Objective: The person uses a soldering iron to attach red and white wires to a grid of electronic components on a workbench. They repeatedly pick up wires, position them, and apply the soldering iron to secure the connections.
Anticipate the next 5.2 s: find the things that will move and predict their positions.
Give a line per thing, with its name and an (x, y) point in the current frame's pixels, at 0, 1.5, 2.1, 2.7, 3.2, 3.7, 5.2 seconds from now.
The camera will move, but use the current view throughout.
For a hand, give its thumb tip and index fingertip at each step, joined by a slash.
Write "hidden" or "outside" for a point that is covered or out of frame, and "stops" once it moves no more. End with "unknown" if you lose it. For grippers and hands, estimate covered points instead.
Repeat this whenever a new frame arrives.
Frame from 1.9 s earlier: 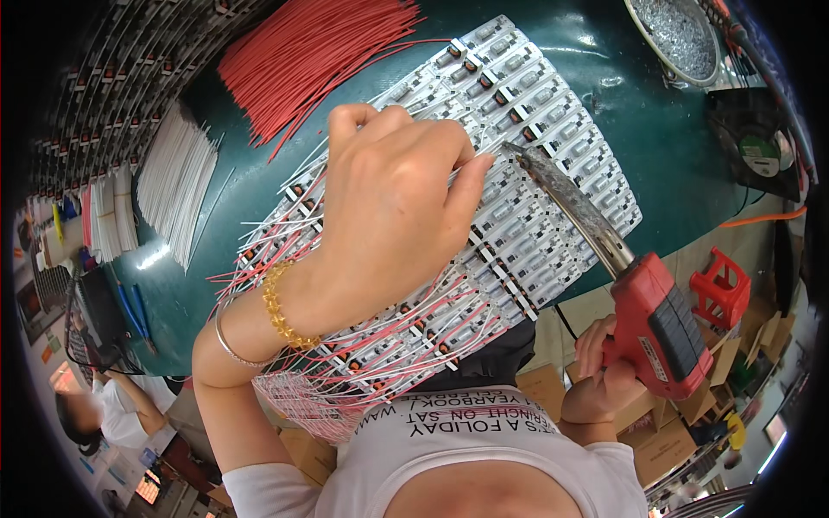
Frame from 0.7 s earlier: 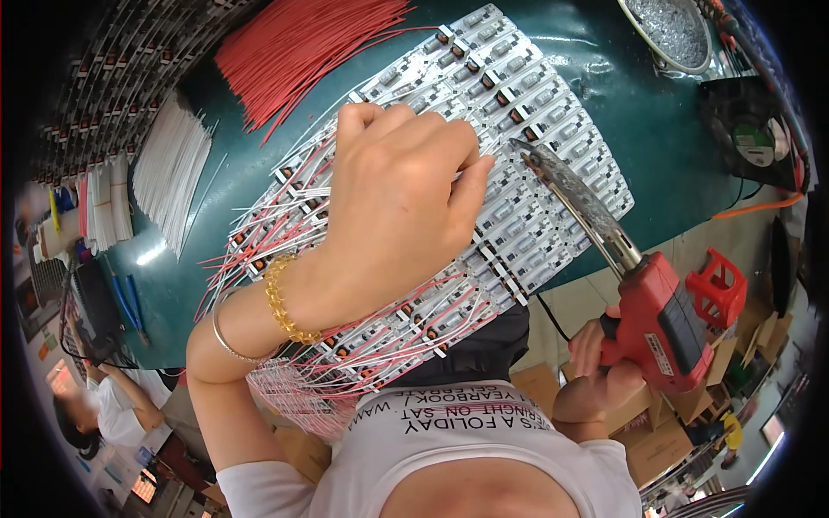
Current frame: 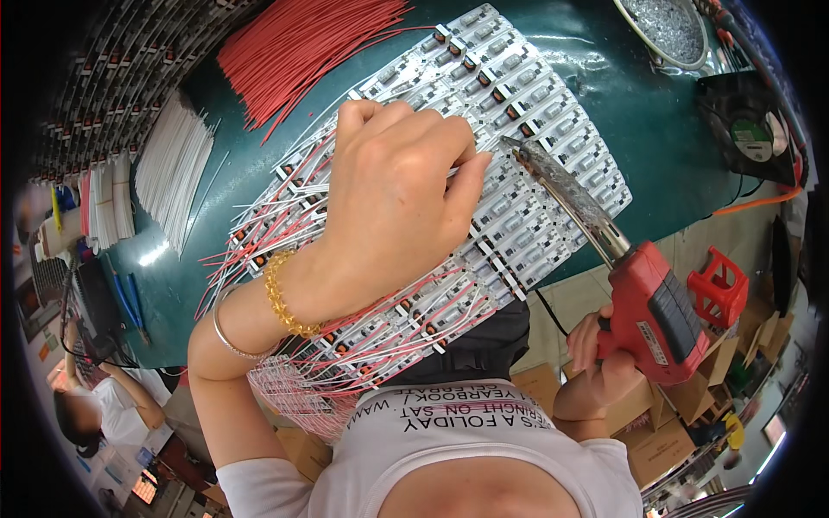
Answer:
red soldering gun: (642, 284) (651, 300) (646, 300) (657, 308) (652, 309) (655, 318) (657, 316)
small bunch of white wires: (466, 163) (492, 163) (493, 159) (494, 155) (511, 179) (511, 179) (517, 185)
left hand: (476, 158)/(458, 170) (489, 168)/(474, 176) unknown
right hand: (622, 371)/(605, 289) (636, 382)/(610, 302) (625, 381)/(609, 293) (638, 385)/(618, 294) (640, 396)/(623, 303) (633, 397)/(623, 304) (637, 390)/(620, 303)

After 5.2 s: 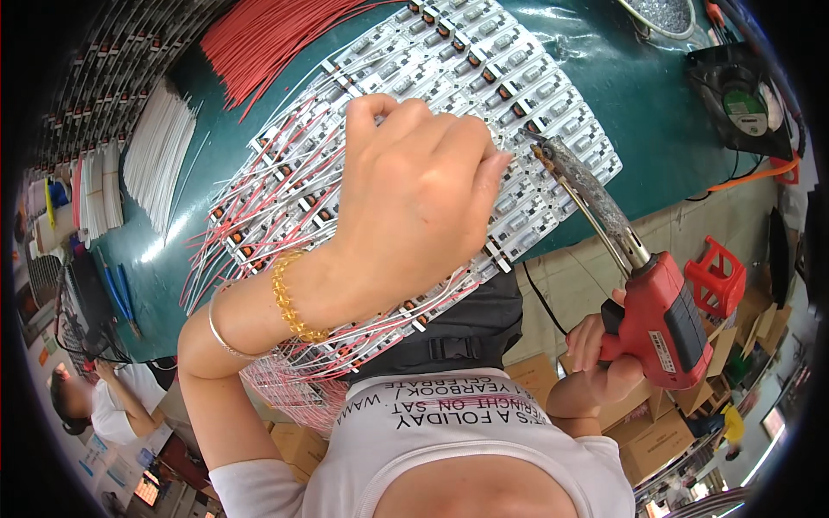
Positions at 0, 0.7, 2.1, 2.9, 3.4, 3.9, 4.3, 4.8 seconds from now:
red soldering gun: (655, 293) (651, 299) (652, 321) (662, 327) (649, 329) (661, 331) (678, 313) (679, 320)
small bunch of white wires: (497, 150) (487, 147) (516, 166) (521, 162) (531, 189) (531, 189) hidden hidden
left hand: (486, 160)/(477, 168) (478, 157)/(468, 164) (508, 173)/(500, 170) (511, 172)/(506, 171) (511, 193)/(508, 192) (512, 196)/(512, 195) (180, 134)/(171, 129) (172, 136)/(168, 132)
right hand: (637, 373)/(616, 281) (624, 384)/(611, 289) (639, 407)/(625, 311) (641, 406)/(626, 310) (635, 393)/(620, 331) (636, 407)/(623, 315) (652, 391)/(636, 302) (653, 394)/(639, 306)

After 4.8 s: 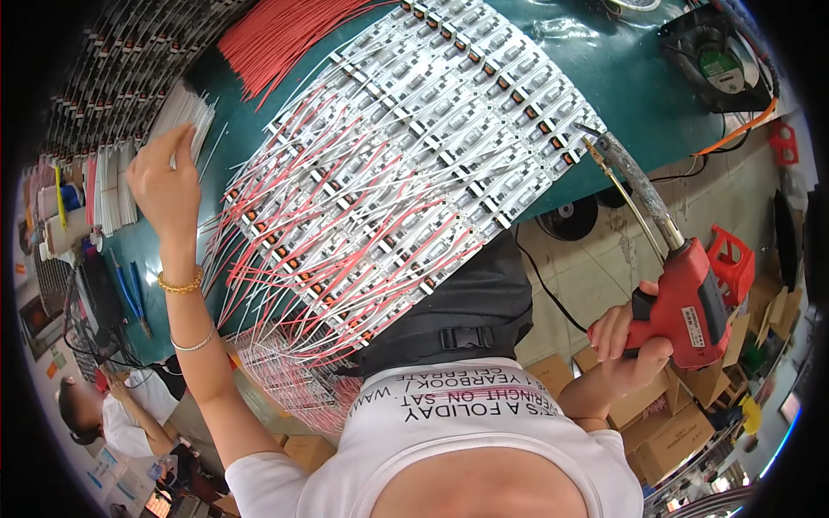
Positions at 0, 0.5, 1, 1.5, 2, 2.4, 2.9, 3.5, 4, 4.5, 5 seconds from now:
red soldering gun: (685, 277) (684, 304) (664, 307) (670, 313) (685, 286) (685, 247) (702, 214) (618, 65) (599, 72) (599, 75) (603, 80)
small bunch of white wires: (185, 137) (524, 165) (531, 179) (533, 178) (503, 188) (182, 136) (186, 172) stops
small bunch of red wires: hidden hidden hidden hidden hidden hidden (341, 8) (354, 52) (360, 56) stops
left hand: (190, 130)/(186, 127) (508, 173)/(503, 173) (519, 183)/(510, 188) (521, 183)/(512, 190) (472, 187)/(466, 185) (197, 118)/(193, 119) (343, 6)/(326, 11) (371, 42)/(357, 53) (384, 42)/(363, 54) stops
right hand: (669, 354)/(645, 271) (663, 379)/(641, 293) (653, 382)/(625, 309) (650, 392)/(632, 307) (667, 371)/(642, 275) (678, 324)/(644, 241) (682, 299)/(661, 207) (651, 138)/(592, 105) (633, 143)/(589, 130) (621, 144)/(587, 121) (620, 162)/(585, 123)

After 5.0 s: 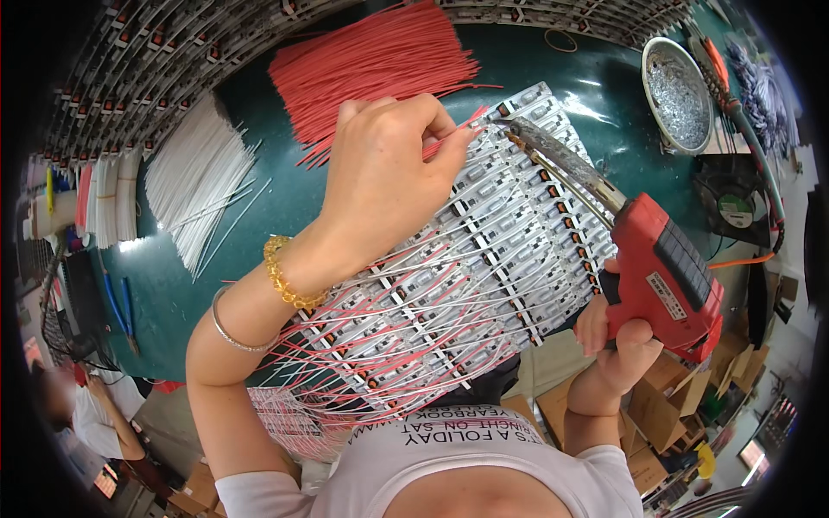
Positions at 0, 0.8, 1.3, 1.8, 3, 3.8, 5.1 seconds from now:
red soldering gun: (649, 240) (651, 258) (646, 272) (646, 275) (643, 293) (655, 304) (652, 314)
small bunch of red wires: (440, 144) (465, 150) (466, 151) (464, 148) (475, 168) (480, 185) (493, 203)
left hand: (467, 140)/(442, 142) (485, 149)/(463, 151) (480, 151)/(461, 153) (480, 150)/(461, 153) (490, 165)/(474, 169) (499, 184)/(483, 180) (504, 201)/(491, 196)
right hand: (644, 331)/(617, 256) (651, 341)/(611, 281) (617, 357)/(611, 294) (634, 358)/(611, 284) (614, 369)/(610, 307) (642, 377)/(615, 307) (642, 384)/(615, 319)

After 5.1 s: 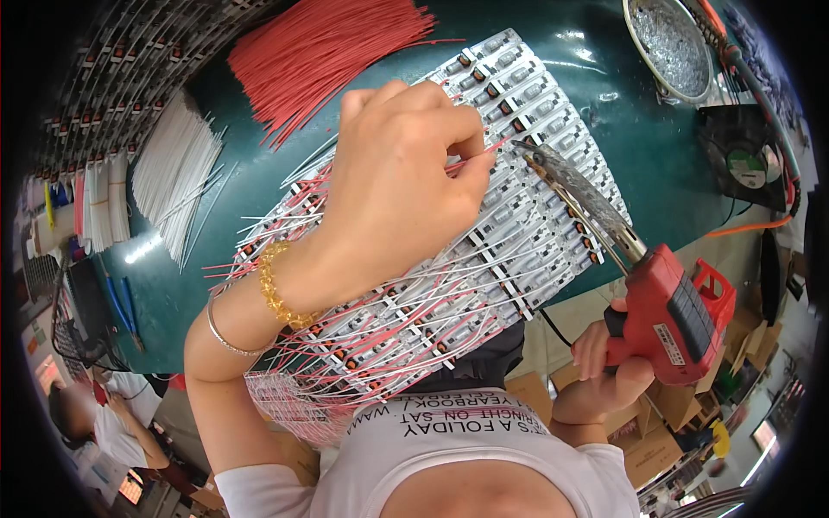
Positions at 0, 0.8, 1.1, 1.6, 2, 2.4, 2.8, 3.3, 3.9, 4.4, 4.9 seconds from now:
red soldering gun: (659, 284) (651, 292) (665, 296) (652, 302) (644, 307) (656, 310) (649, 313) (651, 321) (660, 317) (668, 322) (646, 326)
small bunch of red wires: (464, 162) (486, 146) (493, 131) (505, 165) (502, 165) (487, 167) (502, 186) (508, 183) hidden hidden hidden
small bunch of red wires: hidden hidden hidden hidden hidden hidden hidden hidden (354, 42) (465, 171) (487, 219)
left hand: (477, 160)/(459, 154) (477, 149)/(453, 143) (481, 133)/(457, 129) (496, 170)/(481, 175) (491, 169)/(479, 174) (490, 168)/(479, 168) (501, 186)/(495, 187) (501, 185)/(493, 185) (359, 38)/(351, 37) (462, 175)/(448, 174) (475, 218)/(471, 223)
right hand: (649, 366)/(619, 289) (627, 378)/(617, 289) (646, 377)/(620, 289) (637, 382)/(612, 302) (621, 386)/(609, 308) (635, 388)/(621, 298) (634, 392)/(611, 314) (626, 395)/(616, 312) (637, 393)/(626, 307) (645, 394)/(628, 312) (642, 409)/(627, 320)

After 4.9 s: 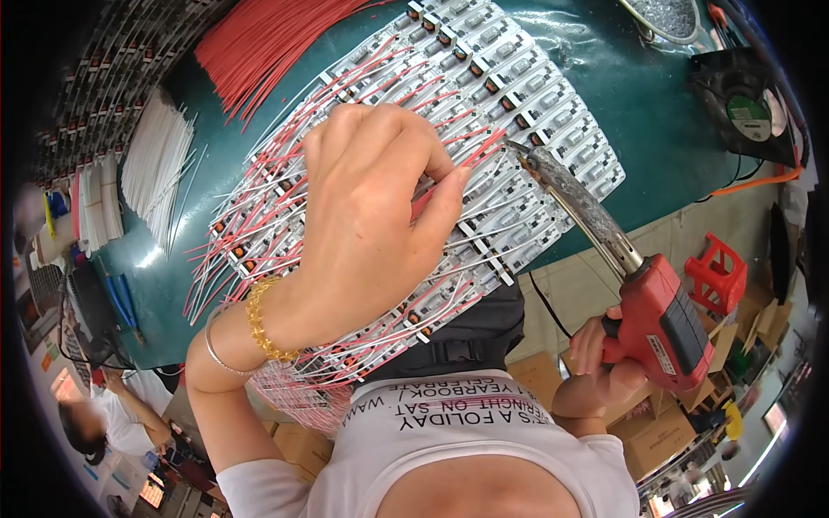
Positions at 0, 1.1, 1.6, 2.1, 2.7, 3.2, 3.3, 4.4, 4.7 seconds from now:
red soldering gun: (652, 294) hidden hidden hidden (661, 326) (662, 329) (663, 329) (660, 337) (666, 340)
small bunch of red wires: (453, 174) (471, 192) (478, 185) (487, 178) (499, 199) (501, 198) (502, 198) (513, 217) (511, 214)
left hand: (441, 174)/(434, 178) (455, 199)/(446, 200) unknown

